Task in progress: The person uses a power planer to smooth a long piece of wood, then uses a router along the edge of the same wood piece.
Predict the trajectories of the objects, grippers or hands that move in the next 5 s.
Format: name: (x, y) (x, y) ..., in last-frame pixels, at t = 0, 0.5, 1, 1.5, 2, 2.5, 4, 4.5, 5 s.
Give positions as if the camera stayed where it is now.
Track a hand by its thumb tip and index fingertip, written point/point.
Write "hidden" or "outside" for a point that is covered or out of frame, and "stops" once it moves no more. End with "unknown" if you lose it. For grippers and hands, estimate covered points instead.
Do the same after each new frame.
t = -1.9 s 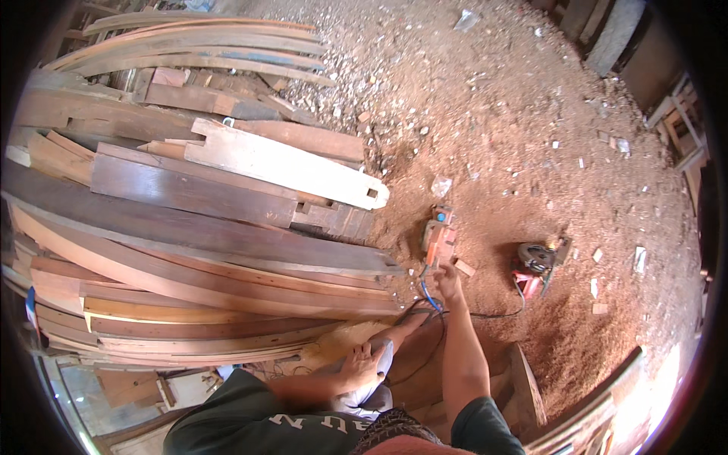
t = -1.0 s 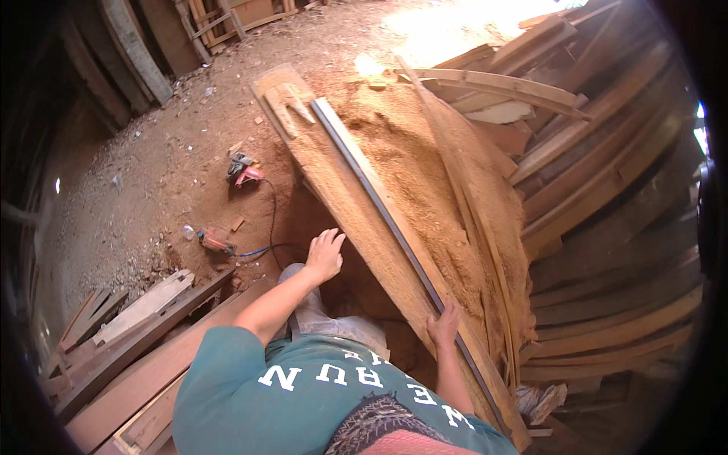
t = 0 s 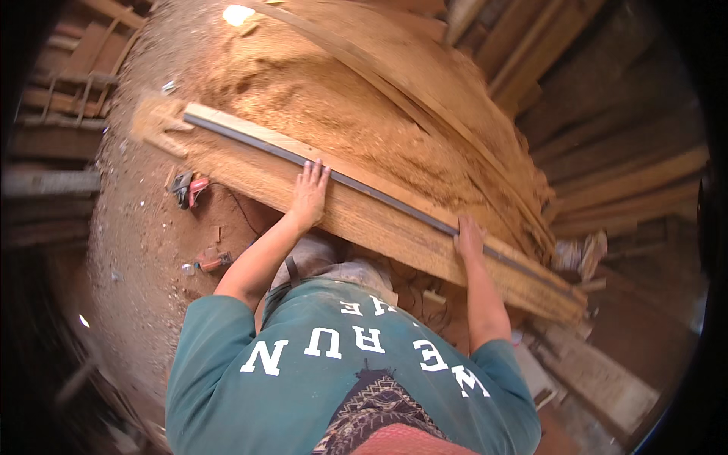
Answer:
blue and grey electric router: hidden hidden (435, 357) (435, 357) (435, 357) (435, 357) (474, 333) (386, 316) (406, 339)
left hand: (316, 199)/(325, 167) (298, 198)/(309, 165) (338, 202)/(358, 174) (430, 293)/(448, 280) (490, 308)/(504, 299) (514, 280)/(524, 268) (499, 302)/(499, 294) (341, 329)/(333, 321) (393, 294)/(382, 281)
right hand: (456, 237)/(461, 215) (452, 233)/(449, 216) (417, 282)/(437, 268) (390, 362)/(395, 361) (409, 357)/(404, 357) (431, 358)/(428, 356) (459, 348)/(460, 341) (391, 337)/(384, 324) (431, 344)/(412, 325)

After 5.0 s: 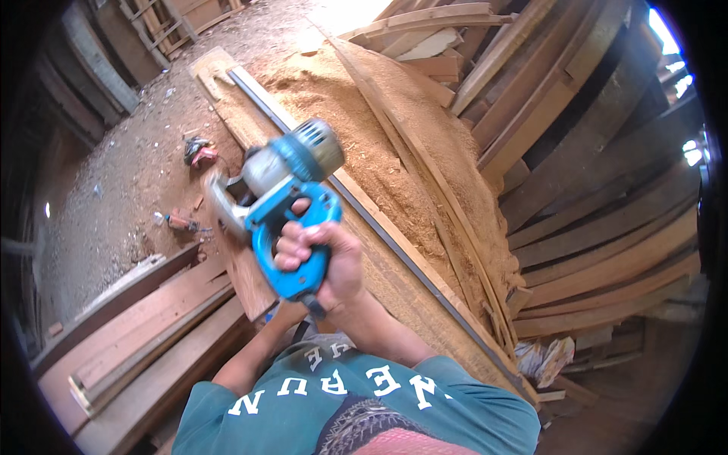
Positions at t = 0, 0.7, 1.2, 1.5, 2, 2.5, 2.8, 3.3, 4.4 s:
blue and grey electric router: (284, 176) (342, 131) (314, 120) (315, 125) (335, 165) (317, 145) (306, 130) (281, 98) (247, 61)
left hand: (317, 291)/(312, 276) (260, 172)/(256, 164) (282, 115)/(256, 105) (281, 110)/(256, 101) (262, 115)/(243, 105) (262, 116)/(245, 105) (260, 117)/(246, 105) (255, 125)/(247, 106) (268, 122)/(247, 104)
right hand: (310, 233)/(300, 205) (357, 180)/(354, 164) (331, 164)/(329, 149) (335, 167)/(333, 154) (357, 200)/(351, 187) (337, 178)/(328, 166) (325, 165)/(318, 156) (298, 133)/(294, 125) (261, 91)/(259, 87)

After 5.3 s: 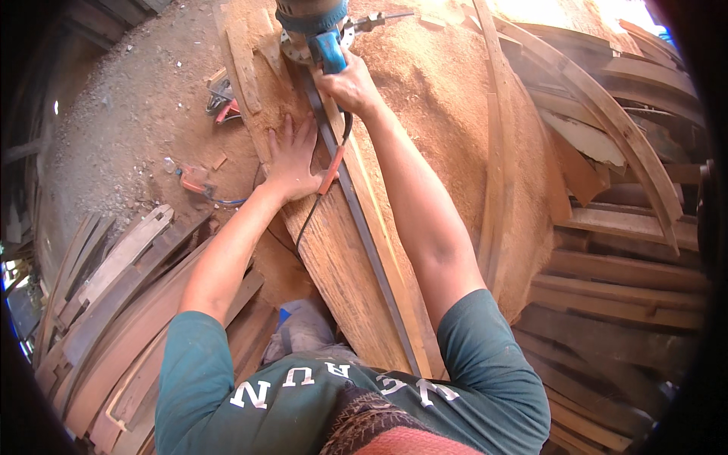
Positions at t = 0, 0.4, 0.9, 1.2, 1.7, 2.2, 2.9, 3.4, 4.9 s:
blue and grey electric router: (313, 19) (377, 196) (369, 145) (336, 72) (324, 45) (420, 319) (426, 344) (421, 302) (432, 341)
left hand: (331, 174)/(310, 120) (324, 174)/(311, 119) (325, 178)/(312, 121) (339, 180)/(311, 121) (325, 166)/(313, 116) (368, 296)/(354, 255) (391, 319)/(378, 283) (391, 320)/(380, 285) (391, 321)/(385, 298)
right hand: (321, 83)/(323, 66) (383, 270)/(384, 255) (374, 232)/(372, 211) (347, 167)/(350, 148) (331, 110)/(333, 94) (419, 369)/(423, 359) (424, 383)/(425, 371) (416, 352)/(418, 340) (427, 379)/(431, 371)

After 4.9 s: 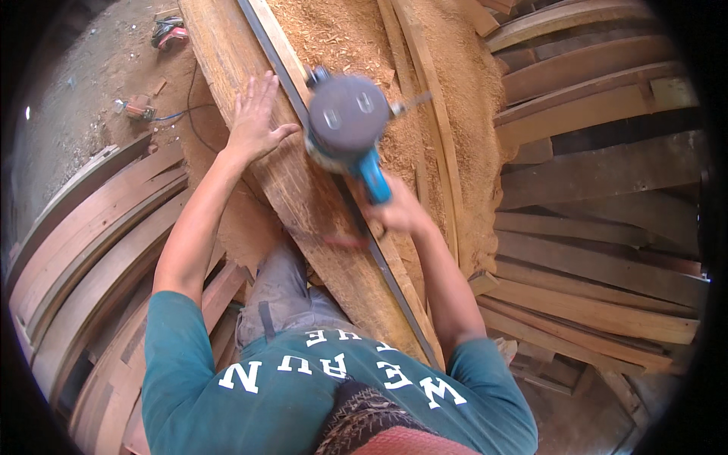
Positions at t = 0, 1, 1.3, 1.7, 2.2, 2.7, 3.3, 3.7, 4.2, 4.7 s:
blue and grey electric router: (346, 121) (400, 248) (388, 212) (370, 166) (329, 91) outside (371, 174) (434, 337) (431, 320) (422, 282)
right hand: (364, 211)/(366, 192) (410, 305)/(405, 292) (400, 280)/(393, 263) (381, 245)/(379, 230) (344, 175)/(344, 161) (274, 46)/(272, 35) (391, 261)/(392, 244) (440, 372)/(436, 360) (436, 357)/(433, 346) (427, 334)/(427, 323)

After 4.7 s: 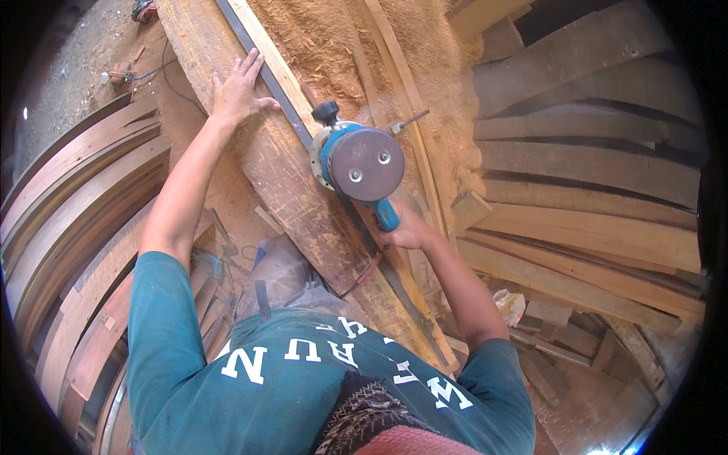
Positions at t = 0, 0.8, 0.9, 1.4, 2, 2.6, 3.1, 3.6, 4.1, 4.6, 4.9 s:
blue and grey electric router: (361, 162) (279, 41) (296, 70) (427, 300) (429, 294) (407, 248) (370, 177) (403, 240) (451, 347) (445, 324) (439, 307)
right hand: (378, 238)/(377, 221) (302, 111)/(300, 92) (326, 149)/(322, 129) (439, 348)/(435, 333) (435, 335)/(434, 326) (419, 306)/(418, 292) (384, 245)/(383, 227) (414, 295)/(412, 280) (455, 375)/(451, 364) (449, 357)/(449, 349) (444, 347)/(443, 336)

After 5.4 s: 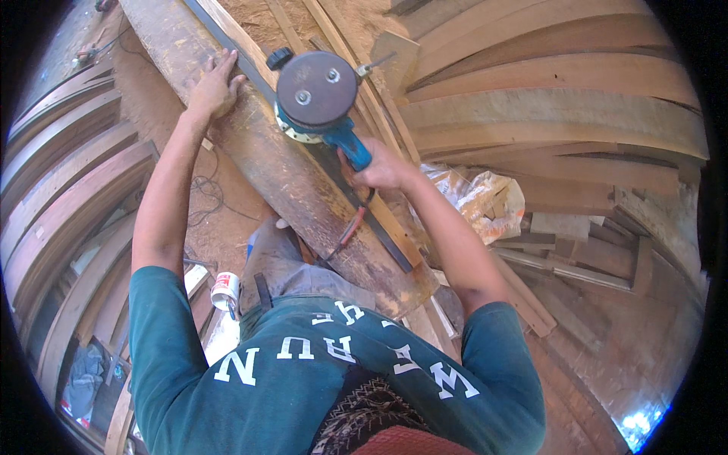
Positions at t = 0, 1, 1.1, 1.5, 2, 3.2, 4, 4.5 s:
blue and grey electric router: (316, 97) (407, 237) (423, 263) (428, 270) (433, 267) (403, 213) (343, 124) (280, 37)
left hand: (240, 78)/(234, 50) (297, 147)/(289, 100) (294, 148)/(288, 100) (314, 170)/(341, 141) (311, 166)/(340, 137) (272, 117)/(245, 73) (273, 129)/(250, 85) (282, 134)/(258, 93)
right hand: (351, 181)/(348, 164) (433, 293)/(433, 277) (445, 310)/(446, 298) (453, 318)/(454, 306) (451, 304)/(444, 294) (425, 272)/(420, 257) (378, 207)/(374, 193) (312, 119)/(309, 106)

